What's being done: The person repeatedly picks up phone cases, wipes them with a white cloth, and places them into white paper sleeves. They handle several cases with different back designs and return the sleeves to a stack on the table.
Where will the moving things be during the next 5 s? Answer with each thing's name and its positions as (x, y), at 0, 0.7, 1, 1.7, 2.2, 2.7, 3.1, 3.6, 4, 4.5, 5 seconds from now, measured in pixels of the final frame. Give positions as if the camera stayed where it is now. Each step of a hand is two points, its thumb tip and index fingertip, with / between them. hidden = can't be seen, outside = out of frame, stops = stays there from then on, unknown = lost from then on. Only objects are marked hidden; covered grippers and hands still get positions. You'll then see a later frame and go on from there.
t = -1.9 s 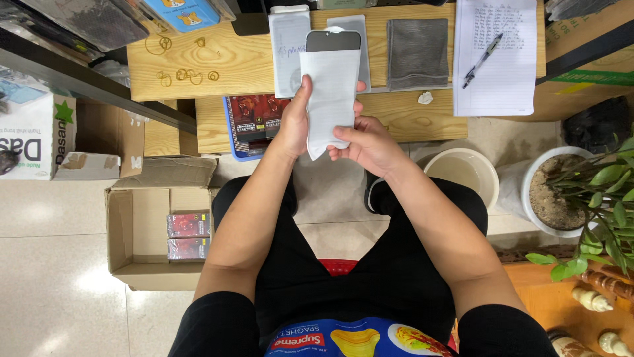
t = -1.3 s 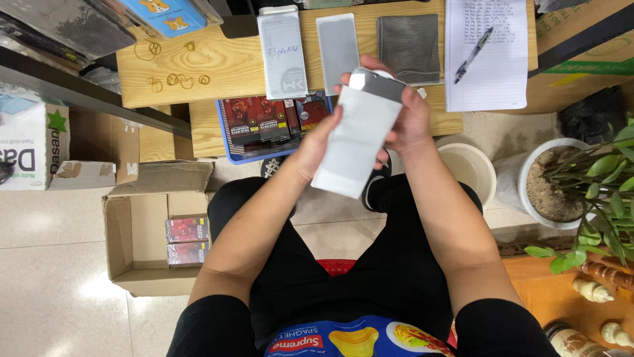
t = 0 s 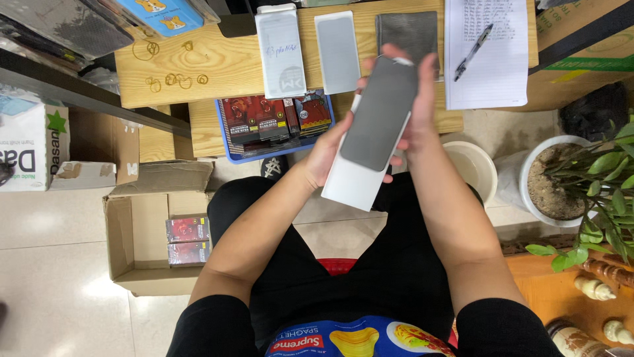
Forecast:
dark glass screen protector with white backing: (379, 112) (339, 124) (332, 119) (321, 112) (292, 95) (335, 127) (312, 103) (319, 109) (340, 129) (334, 123) (333, 116)
white paper sleeve: (357, 173) (338, 125) (331, 120) (321, 113) (291, 97) (335, 127) (313, 106) (321, 111) (332, 122) (324, 113) (328, 112)
left hand: (350, 116)/(402, 133) (314, 95)/(361, 94) (307, 91)/(353, 87) (295, 84)/(338, 82) (257, 69)/(313, 68) (321, 93)/(361, 107) (281, 75)/(333, 81) (290, 80)/(340, 83) (326, 96)/(364, 108) (318, 96)/(355, 103) (306, 87)/(334, 69)
right hand: (433, 60)/(386, 55) (383, 72)/(375, 64) (382, 77)/(381, 56) (327, 146)/(315, 101) (306, 192)/(283, 158) (360, 121)/(342, 79) (321, 183)/(298, 140) (322, 168)/(298, 131) (356, 123)/(341, 76) (352, 119)/(347, 70) (362, 112)/(361, 62)

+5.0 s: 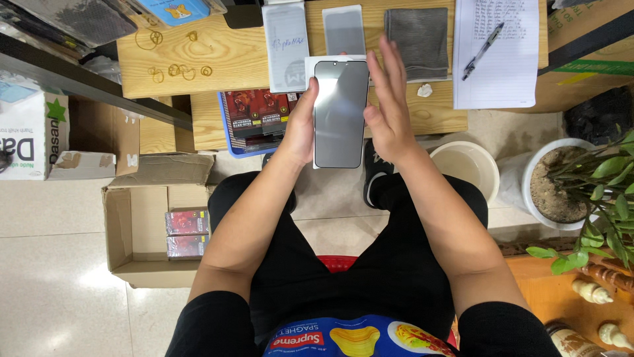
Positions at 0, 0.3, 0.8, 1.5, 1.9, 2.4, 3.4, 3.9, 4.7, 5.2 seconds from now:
dark glass screen protector with white backing: (340, 114) (324, 101) (289, 84) (288, 80) (291, 81) (282, 80) (338, 117) (350, 123) (385, 107) (385, 116)
white paper sleeve: (335, 109) (316, 91) (284, 79) (281, 82) (286, 83) (278, 82) (331, 119) (341, 120) (326, 105) (327, 103)
left hand: (313, 83)/(342, 65) (292, 74)/(323, 68) (247, 64)/(301, 42) (243, 61)/(251, 35) (242, 62)/(256, 36) (234, 61)/(247, 33) (341, 101)/(347, 62) (372, 131)/(346, 62) (346, 105)/(323, 53) (349, 108)/(326, 54)
right hand: (370, 111)/(371, 60) (372, 113)/(351, 77) (352, 132)/(324, 110) (329, 171)/(307, 132) (337, 164)/(316, 125) (342, 159)/(323, 116) (361, 135)/(339, 102) (376, 114)/(358, 82) (429, 78)/(379, 62) (431, 78)/(373, 66)

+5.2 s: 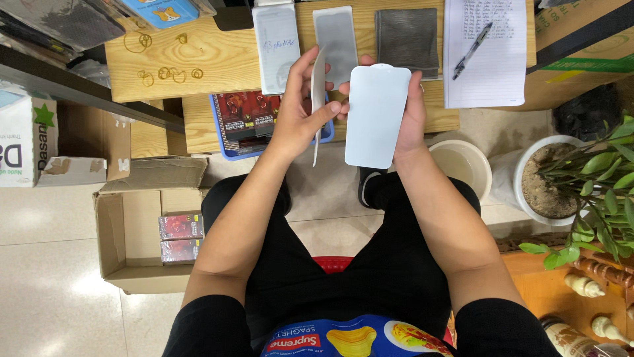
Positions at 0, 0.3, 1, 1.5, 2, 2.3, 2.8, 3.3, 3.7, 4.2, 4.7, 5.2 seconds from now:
dark glass screen protector with white backing: (376, 116) (374, 111) (348, 87) (369, 105) (397, 107) (404, 107) (403, 107) (434, 83) (417, 84) (402, 81) (368, 80) hidden
white paper sleeve: (318, 104) (320, 102) (316, 119) (330, 133) (335, 132) (328, 114) (329, 110) (340, 133) (350, 155) (362, 159) (355, 137) (338, 116)
left hand: (340, 109)/(316, 55) (342, 110)/(318, 56) (321, 100)/(351, 91) (338, 116)/(353, 115) (343, 117)/(355, 121) (332, 102)/(332, 116) (335, 105)/(335, 110) (350, 137)/(348, 137) (365, 150)/(361, 153) (371, 148)/(375, 146) (359, 122)/(362, 117) (341, 97)/(336, 98)
right hand: (421, 78)/(363, 67) (418, 70)/(364, 64) (395, 79)/(393, 45) (398, 104)/(394, 50) (425, 104)/(397, 52) (432, 100)/(396, 54) (427, 98)/(386, 66) (471, 68)/(421, 39) (451, 69)/(400, 42) (435, 81)/(413, 31) (397, 85)/(372, 69) (350, 109)/(348, 89)

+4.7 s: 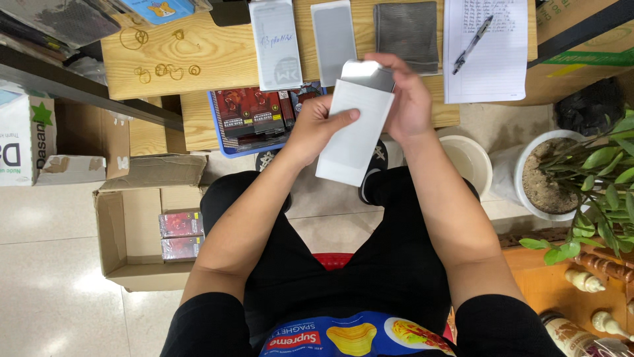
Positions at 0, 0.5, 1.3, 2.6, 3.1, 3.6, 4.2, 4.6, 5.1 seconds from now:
white paper sleeve: (354, 133) (335, 112) (326, 76) (332, 117) (281, 82) (280, 55) (274, 48) (268, 49) (268, 49)
white paper sleeve: (334, 42) (334, 42) (334, 42) (334, 42) (334, 42) (334, 42) (331, 48) (320, 70) (269, 185)
left hand: (358, 118)/(361, 113) (339, 93)/(335, 94) (307, 80)/(313, 100) (324, 86)/(330, 93) (253, 49)/(266, 64) (278, 59)/(270, 53) (271, 49)/(253, 39) (271, 47)/(263, 38) (265, 106)/(321, 92)
right hand: (396, 80)/(371, 64) (349, 105)/(347, 84) (314, 119)/(316, 137) (363, 81)/(368, 93) (310, 134)/(310, 144) (329, 103)/(329, 114) (344, 75)/(351, 87) (343, 100)/(346, 110) (316, 162)/(316, 169)

